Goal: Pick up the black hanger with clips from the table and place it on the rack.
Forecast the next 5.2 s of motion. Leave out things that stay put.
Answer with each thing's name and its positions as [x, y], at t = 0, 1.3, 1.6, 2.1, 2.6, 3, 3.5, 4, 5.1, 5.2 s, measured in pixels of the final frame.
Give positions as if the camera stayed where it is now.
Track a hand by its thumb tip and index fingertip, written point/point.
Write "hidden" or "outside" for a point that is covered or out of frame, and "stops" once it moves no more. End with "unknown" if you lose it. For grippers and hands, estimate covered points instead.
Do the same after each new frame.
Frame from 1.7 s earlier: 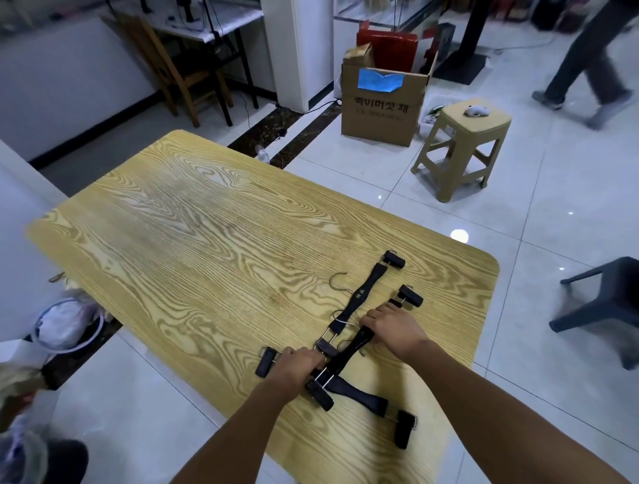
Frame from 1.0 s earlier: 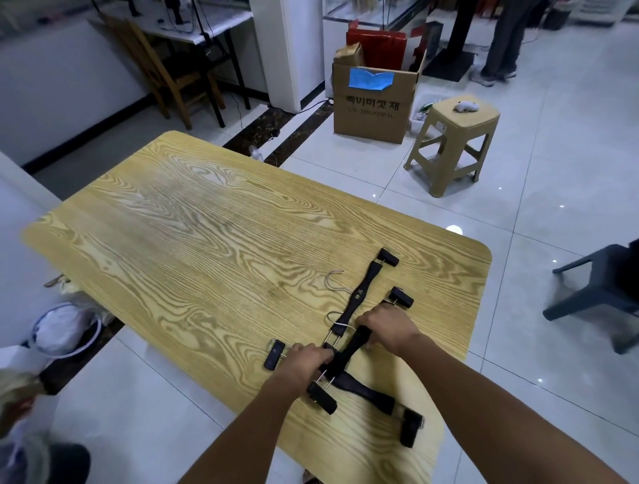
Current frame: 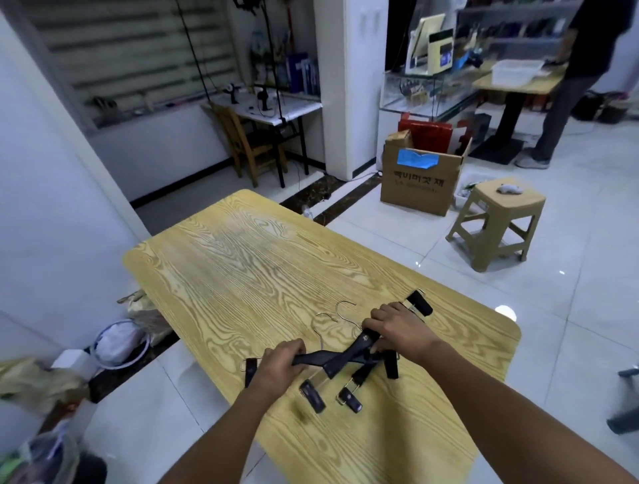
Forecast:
black clip hanger: [319, 358] outside hidden hidden hidden hidden hidden hidden hidden hidden
black clip hanger: [363, 341] outside hidden hidden hidden hidden hidden hidden hidden hidden
left hand: [306, 363]/[301, 358] outside unknown
right hand: [367, 342]/[364, 321] outside unknown

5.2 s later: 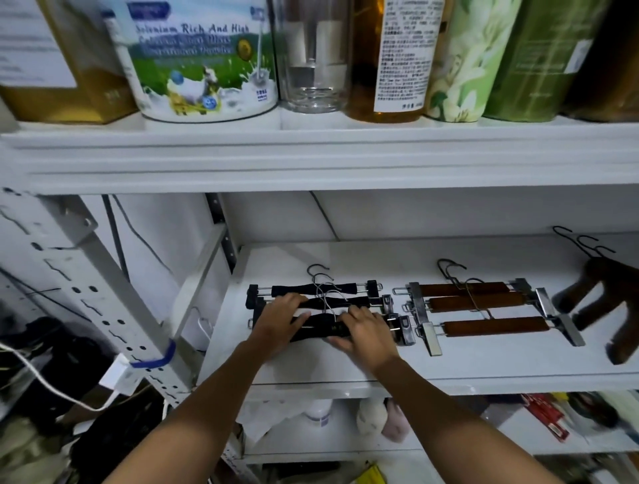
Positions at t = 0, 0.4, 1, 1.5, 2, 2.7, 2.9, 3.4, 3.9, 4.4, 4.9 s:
black clip hanger: [318, 303] [316, 302] [317, 292] [318, 290] [336, 301] stops
left hand: [308, 309]/[306, 295] [304, 324]/[299, 299] [302, 312]/[300, 289] [303, 309]/[300, 286] [354, 277]/[353, 255] outside outside unknown
right hand: [326, 334]/[340, 318] [314, 342]/[336, 302] [312, 325]/[334, 288] [312, 321]/[335, 281] [385, 291]/[383, 271] outside outside unknown

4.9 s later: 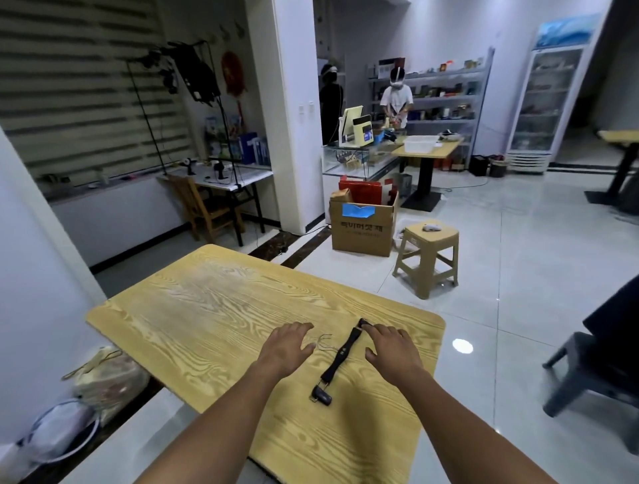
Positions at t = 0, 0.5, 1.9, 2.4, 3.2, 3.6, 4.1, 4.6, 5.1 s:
black clip hanger: [342, 353] [342, 353] [325, 336] [236, 336] hidden hidden hidden hidden hidden
left hand: [315, 340]/[312, 320] [326, 329]/[321, 317] [295, 317]/[287, 306] [201, 341]/[187, 320] unknown
right hand: [367, 346]/[362, 321] [365, 332]/[357, 315] [330, 327]/[330, 322] [245, 329]/[249, 320] unknown

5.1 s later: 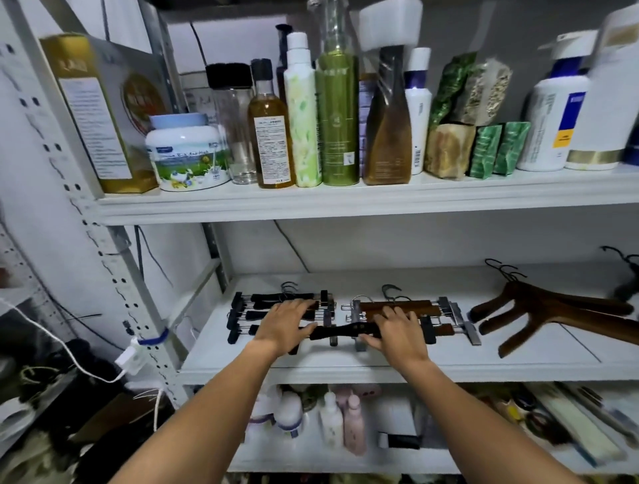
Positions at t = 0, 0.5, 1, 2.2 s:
black clip hanger: [356, 329] [336, 323] [318, 313] [283, 348]
left hand: [316, 320]/[313, 296] [298, 321]/[296, 296] [311, 324]/[310, 302] [283, 350]/[274, 324]
right hand: [360, 332]/[376, 320] [337, 324]/[355, 314] [316, 316]/[329, 305] [286, 341]/[293, 320]

